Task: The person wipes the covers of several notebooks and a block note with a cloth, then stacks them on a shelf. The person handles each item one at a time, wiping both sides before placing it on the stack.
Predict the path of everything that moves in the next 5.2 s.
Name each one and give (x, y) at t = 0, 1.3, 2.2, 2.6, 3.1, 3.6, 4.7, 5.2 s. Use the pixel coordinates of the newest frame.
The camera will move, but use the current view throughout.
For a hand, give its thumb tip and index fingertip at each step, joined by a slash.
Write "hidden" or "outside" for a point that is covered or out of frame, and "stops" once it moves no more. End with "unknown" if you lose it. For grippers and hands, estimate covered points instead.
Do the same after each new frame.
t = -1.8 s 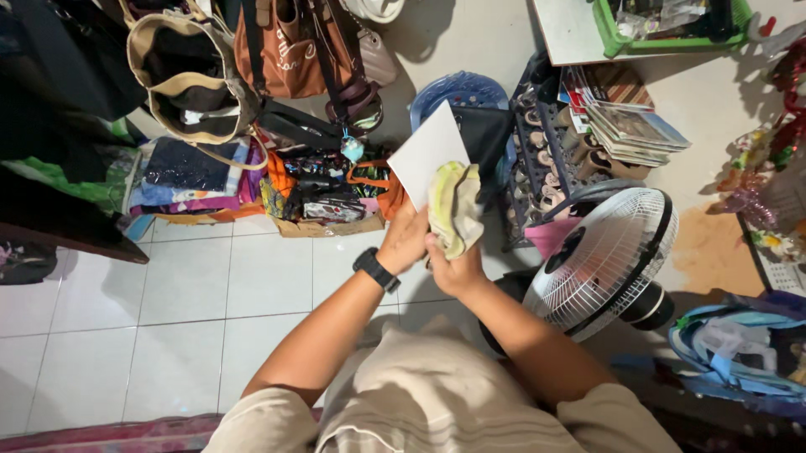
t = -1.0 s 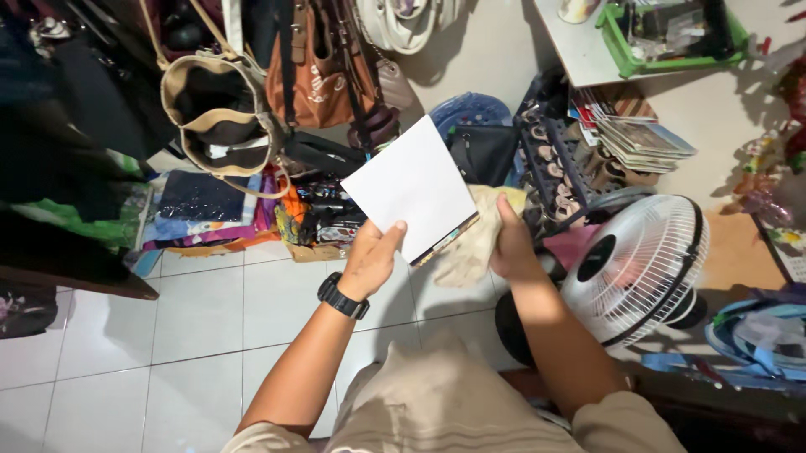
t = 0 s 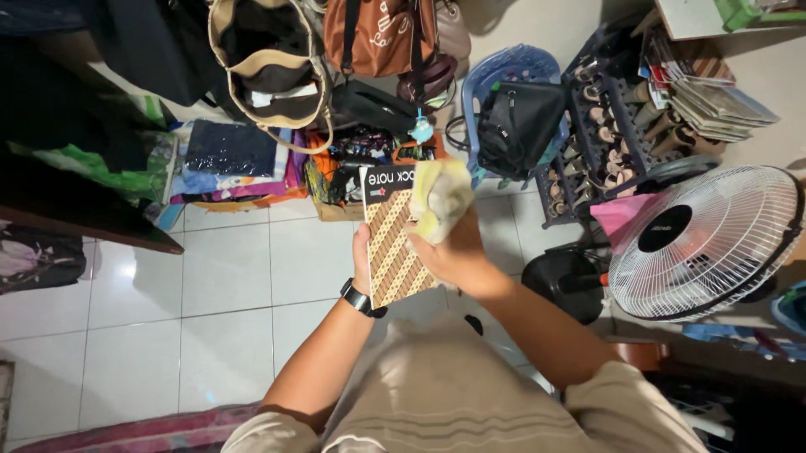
brown and yellow patterned block note: (397, 237) (409, 228) (410, 193) (445, 237) (425, 231) (412, 282) (529, 209) (591, 211)
beige and yellow cloth: (441, 199) (450, 189) (463, 269) (474, 230) (444, 245) (442, 251) (589, 250) (585, 255)
left hand: (360, 220)/(406, 199) (379, 209)/(423, 190) (392, 202)/(398, 179) (442, 237)/(432, 206) (410, 236)/(456, 226) (421, 236)/(456, 206) (519, 233)/(527, 227) (581, 246)/(594, 217)
right hand: (407, 229)/(416, 199) (428, 221)/(436, 188) (457, 251)/(461, 218) (481, 232)/(461, 212) (421, 266)/(431, 222) (416, 283)/(427, 248) (607, 236)/(618, 215) (615, 271)/(609, 248)

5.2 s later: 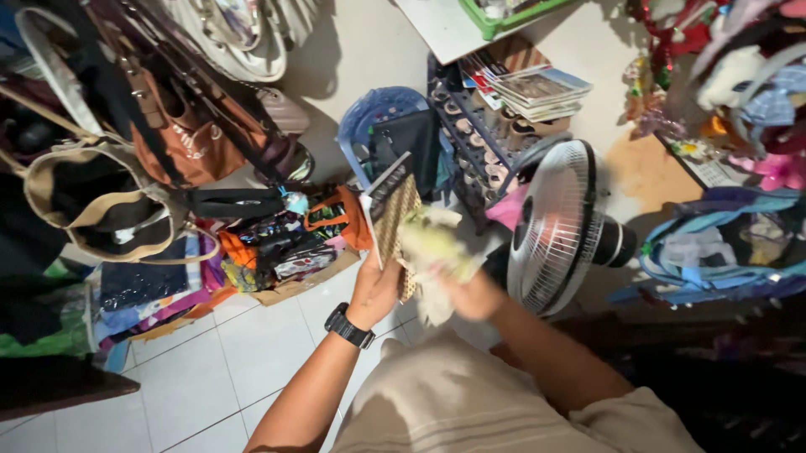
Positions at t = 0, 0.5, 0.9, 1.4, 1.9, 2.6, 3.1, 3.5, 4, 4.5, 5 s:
brown and yellow patterned block note: (393, 224) (403, 218) (406, 215) (403, 214) (409, 211) (363, 169) (342, 149) (384, 15) outside outside outside
beige and yellow cloth: (436, 255) (568, 224) (561, 229) (544, 230) (540, 239) (551, 200) stops
left hand: (398, 257)/(400, 227) (413, 249)/(408, 222) (417, 248)/(413, 220) (413, 245)/(409, 216) (412, 238)/(404, 209) (340, 170)/(336, 145) (315, 140)/(314, 121) (308, 83)/(291, 51) (338, 37)/(327, 10) (347, 28)/(335, 5) (351, 35)/(340, 12)
right hand: (435, 267)/(426, 247) (631, 181)/(635, 175) (669, 197)/(647, 193) (640, 192)/(624, 185) (643, 209)/(662, 200) (406, 179)/(409, 155) (358, 145)/(362, 129) (401, 3)/outside outside outside outside

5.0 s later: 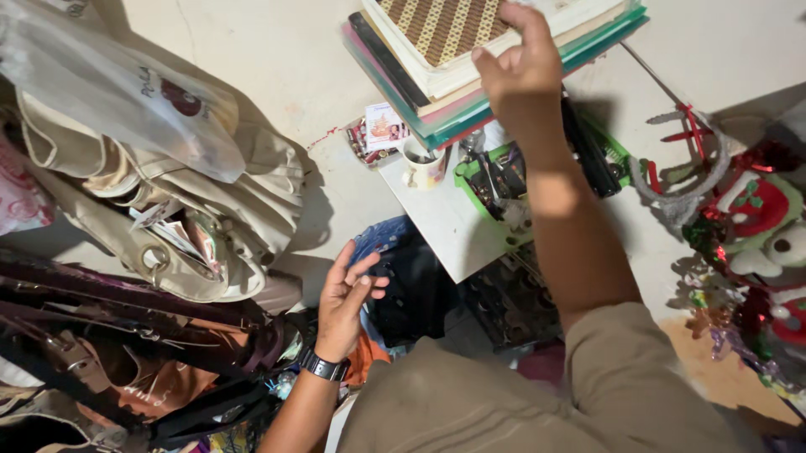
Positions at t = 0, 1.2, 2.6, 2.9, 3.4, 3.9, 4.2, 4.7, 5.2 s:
brown and yellow patterned block note: (441, 23) (448, 47) hidden hidden hidden hidden hidden hidden hidden
red and brown striped block note: hidden hidden (414, 298) (346, 373) outside outside outside outside outside
left hand: (367, 277)/(352, 242) (362, 284)/(357, 262) (316, 379)/(316, 354) (304, 411)/(354, 404) outside/(330, 445) outside outside outside outside
right hand: (477, 52)/(500, 13) (476, 239)/(479, 224) (440, 300)/(433, 293) (382, 384)/(373, 375) outside outside outside/(696, 451) outside outside

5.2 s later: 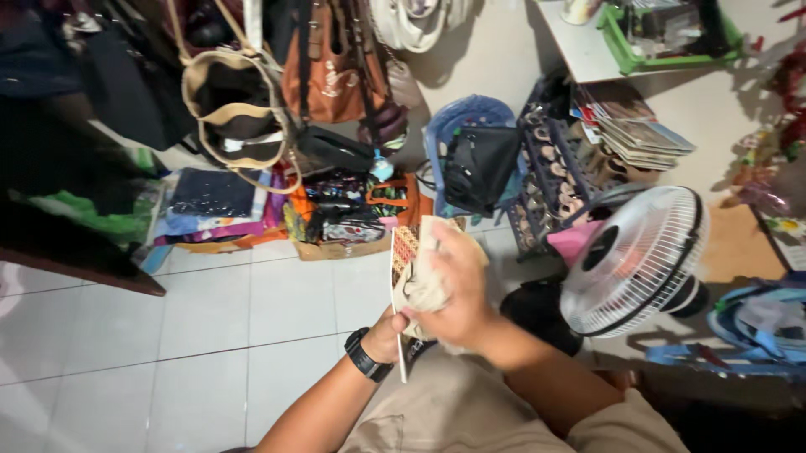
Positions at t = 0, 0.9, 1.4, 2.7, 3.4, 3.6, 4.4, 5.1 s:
red and brown striped block note: (403, 283) (307, 270) (308, 270) (300, 272) (299, 270) (300, 282) (316, 263) (309, 286)
beige and yellow cloth: (431, 271) (333, 309) (355, 273) (327, 316) (291, 301) (332, 292) (342, 341) (375, 263)
left hand: (398, 322)/(439, 269) (298, 287)/(337, 264) (293, 296)/(332, 258) (303, 304)/(312, 254) (268, 294)/(328, 272) (287, 299)/(336, 276) (309, 279)/(263, 254) (300, 286)/(316, 271)
right hand: (408, 299)/(432, 256) (310, 310)/(293, 273) (364, 241)/(378, 200) (308, 335)/(306, 288) (291, 314)/(274, 287) (323, 268)/(304, 241) (347, 279)/(329, 271) (374, 246)/(379, 223)

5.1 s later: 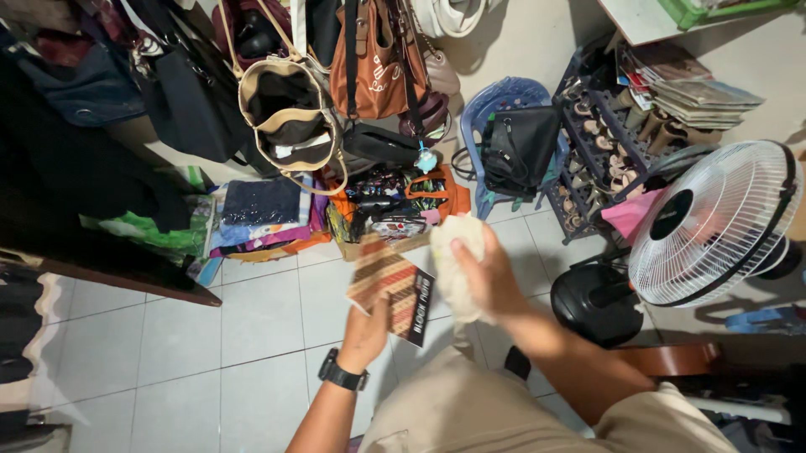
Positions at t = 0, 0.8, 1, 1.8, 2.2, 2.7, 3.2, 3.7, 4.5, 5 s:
red and brown striped block note: (392, 292) (387, 279) (414, 294) (490, 269) (503, 263) (493, 276) (532, 287) (509, 280) (509, 281) (499, 292)
beige and yellow cloth: (457, 264) (407, 287) (437, 263) (507, 264) (542, 265) (510, 314) (560, 279) (551, 310) (557, 325) (569, 288)
left hand: (384, 293)/(396, 277) (395, 300)/(402, 278) (417, 308)/(419, 272) (471, 268)/(471, 266) (494, 284)/(440, 264) (461, 292)/(514, 264) (489, 306)/(536, 260) (495, 303)/(526, 259) (504, 277)/(430, 256) (488, 290)/(496, 283)
right hand: (458, 247)/(458, 223) (421, 304)/(408, 283) (444, 278)/(436, 248) (545, 239)/(498, 251) (534, 272)/(520, 240) (521, 333)/(507, 301) (563, 285)/(559, 251) (569, 311)/(544, 286) (555, 328)/(523, 298) (544, 274)/(536, 253)

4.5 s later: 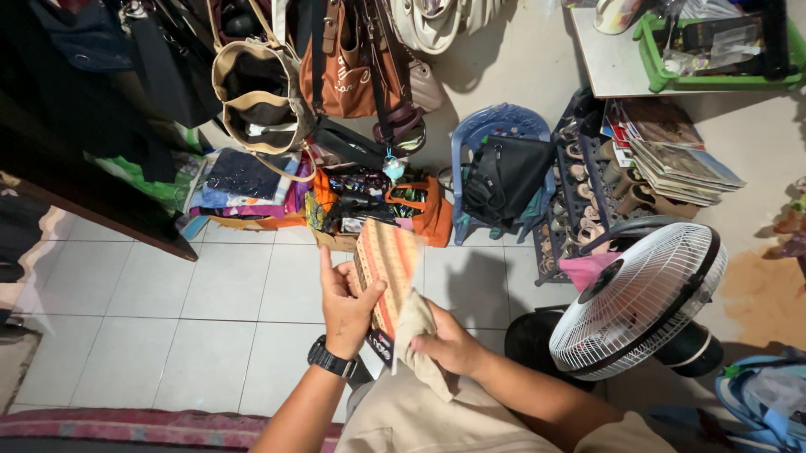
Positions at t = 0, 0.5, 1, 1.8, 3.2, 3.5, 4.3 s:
red and brown striped block note: (388, 287) (381, 296) (407, 297) (394, 263) (387, 269) (394, 269) (424, 284)
beige and yellow cloth: (419, 337) (447, 306) (418, 295) (431, 335) (425, 317) (452, 303) (456, 263)
left hand: (381, 281)/(325, 248) (368, 292)/(382, 287) (418, 308)/(437, 298) (378, 272)/(381, 263) (394, 274)/(346, 235) (375, 290)/(386, 267) (419, 301)/(432, 274)
right hand: (414, 339)/(398, 305) (427, 287)/(427, 267) (412, 295)/(427, 254) (446, 271)/(431, 265) (399, 327)/(404, 287) (433, 298)/(430, 278) (449, 236)/(474, 196)

